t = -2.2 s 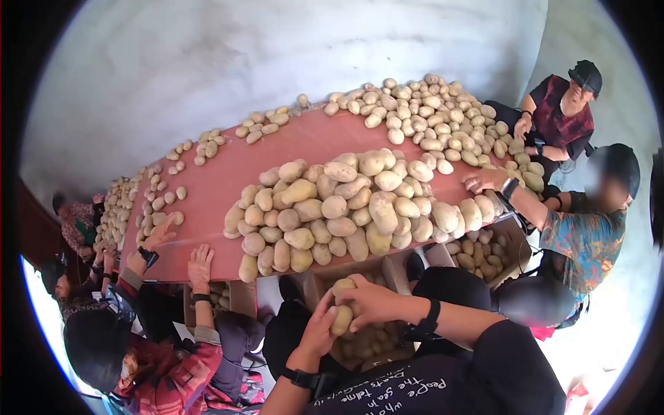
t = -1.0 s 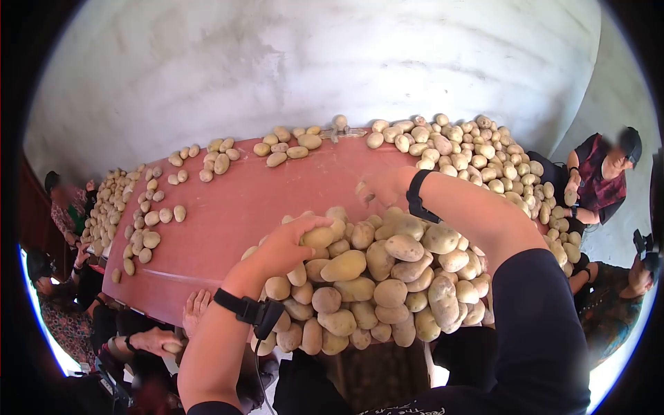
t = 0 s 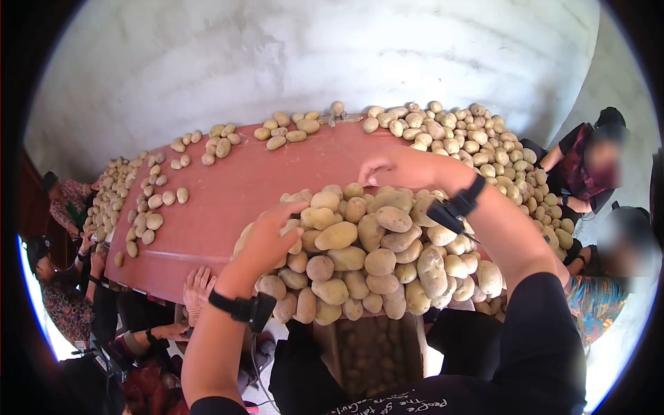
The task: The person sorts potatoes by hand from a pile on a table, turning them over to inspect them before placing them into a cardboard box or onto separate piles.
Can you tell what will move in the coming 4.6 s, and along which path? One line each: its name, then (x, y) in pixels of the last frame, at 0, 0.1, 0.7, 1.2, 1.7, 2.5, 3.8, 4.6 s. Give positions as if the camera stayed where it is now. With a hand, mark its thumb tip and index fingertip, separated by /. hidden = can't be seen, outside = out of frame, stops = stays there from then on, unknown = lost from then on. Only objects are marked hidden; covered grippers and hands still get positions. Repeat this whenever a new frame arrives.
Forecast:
pale oval potato: hidden hidden hidden hidden hidden hidden (327, 191) (288, 208)
left hand: (299, 233)/(304, 205) (290, 264)/(291, 233) outside/(286, 386) (284, 414)/(287, 380) (265, 413)/(272, 385) (247, 407)/(264, 385) (258, 408)/(277, 385) (258, 413)/(275, 387)
right hand: (373, 182)/(363, 183) (423, 211)/(413, 213) unknown

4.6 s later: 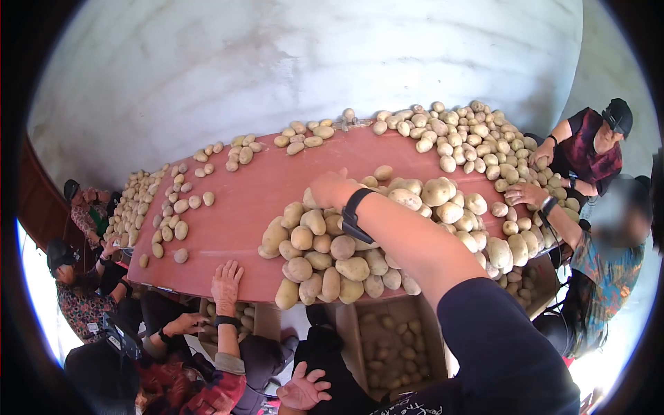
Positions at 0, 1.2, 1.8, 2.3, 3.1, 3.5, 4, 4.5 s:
pale oval potato: (312, 197) (364, 195) stops
round greenish-tan potato: hidden hidden hidden hidden (378, 190) (380, 174) stops
left hand: (283, 391)/(302, 363) (280, 384)/(296, 360) (275, 378)/(296, 357) (282, 388)/(302, 360) (283, 394)/(304, 366) (280, 392)/(303, 363) (279, 386)/(302, 360) (289, 381)/(312, 353)
right hand: (319, 199)/(316, 195) (388, 334)/(390, 333) (387, 316)/(389, 314) (384, 336)/(381, 326) (392, 216)/(377, 204) (388, 171)/(376, 168) (392, 172)/(384, 173) (425, 340)/(414, 338)

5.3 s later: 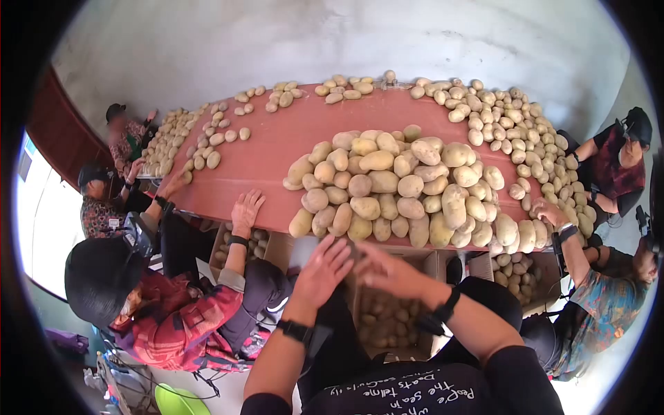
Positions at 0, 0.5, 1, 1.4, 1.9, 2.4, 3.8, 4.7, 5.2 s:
left hand: (321, 257)/(330, 235) (439, 166)/(423, 138) (320, 308)/(322, 306) (295, 306)/(302, 307) (299, 304)/(312, 296) (299, 304)/(314, 294) (296, 306)/(303, 303) (286, 292)/(302, 293) (288, 296)/(307, 296)
right hand: (368, 281)/(360, 247) (509, 136)/(511, 122) (398, 316)/(391, 319) (396, 320)/(392, 321) (391, 326)/(391, 328) (395, 324)/(397, 329) (399, 332)/(402, 334) (403, 284)/(404, 282) (404, 287)/(406, 283)

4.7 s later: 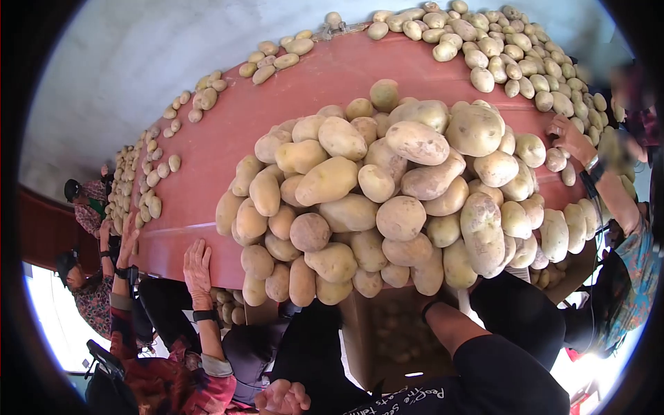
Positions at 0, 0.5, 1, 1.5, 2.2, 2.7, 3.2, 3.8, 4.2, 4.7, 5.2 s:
cardboard box: (396, 332) (396, 332) (396, 332) (396, 332) (396, 332) (396, 332) (396, 332) (396, 332) (396, 332) (414, 324) (408, 322)
oblong tan potato: hidden hidden (398, 351) (554, 150) (411, 97) (377, 100) (372, 102) stops
left hand: (259, 402)/(279, 397) (263, 405)/(286, 396) (275, 407)/(295, 405) (278, 408)/(297, 402) (275, 404)/(295, 396) (269, 410)/(286, 402) outside/(325, 381) (352, 342)/(352, 336) (365, 341)/(353, 331) (367, 331)/(347, 320) (363, 326)/(348, 313)
right hand: (417, 282)/(418, 277) (419, 287)/(420, 281) (409, 365)/(404, 342) (565, 156)/(555, 149) (419, 117)/(420, 79) (387, 95)/(378, 89) (603, 156)/(568, 111) (423, 363)/(416, 356) (430, 348)/(429, 338) (441, 344)/(440, 334) (440, 345)/(439, 335)

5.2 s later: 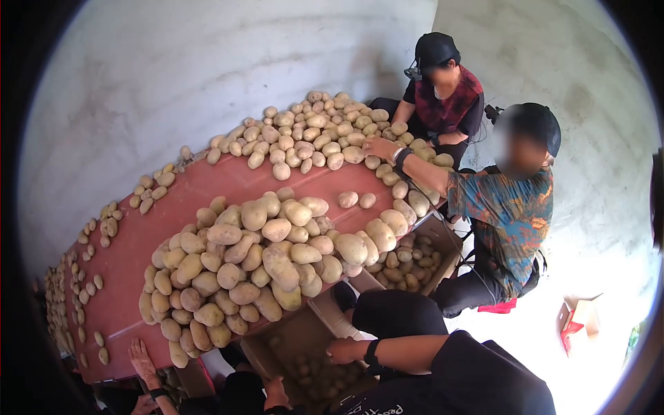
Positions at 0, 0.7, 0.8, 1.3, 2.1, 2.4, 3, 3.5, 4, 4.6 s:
left hand: (279, 377)/(265, 373) (280, 377)/(266, 372) (280, 377)/(266, 372) (279, 375)/(269, 371) (282, 379)/(280, 374) (281, 394)/(281, 392) (270, 389)/(263, 385) (259, 379)/(248, 370) (251, 379)/(237, 368) outside/(218, 403)
right hand: (334, 361)/(332, 356) (330, 354)/(326, 346) (329, 352)/(324, 343) (331, 345)/(334, 327) (340, 342)/(342, 338) (337, 344)/(336, 336) (348, 361)/(344, 345) (345, 349)/(342, 334) (330, 351)/(329, 329) (282, 365)/(275, 359)

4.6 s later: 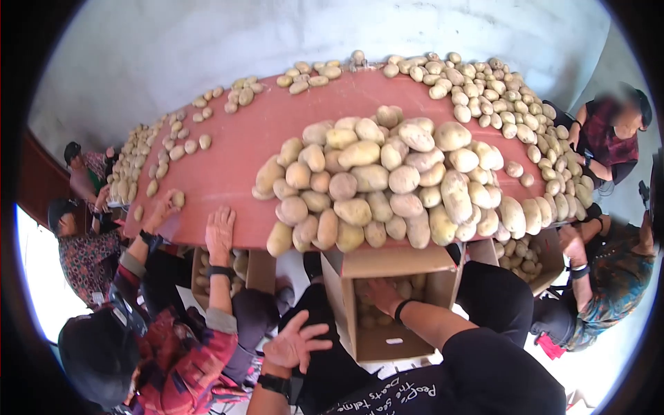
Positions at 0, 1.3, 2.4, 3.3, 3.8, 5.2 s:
pale beige potato: hidden (382, 184) (388, 151) (392, 123) (392, 123) hidden
oval tan potato: hidden hidden hidden hidden (376, 321) (283, 151)
left hand: (268, 345)/(305, 312) (281, 348)/(315, 312) (278, 341)/(308, 306) (275, 333)/(305, 303) (278, 338)/(308, 304) (271, 344)/(301, 308)
right hand: (372, 297)/(367, 288) (390, 218)/(381, 179) (372, 196)/(364, 184) (372, 280)/(382, 267) (377, 331)/(376, 316) (291, 140)/(283, 139)

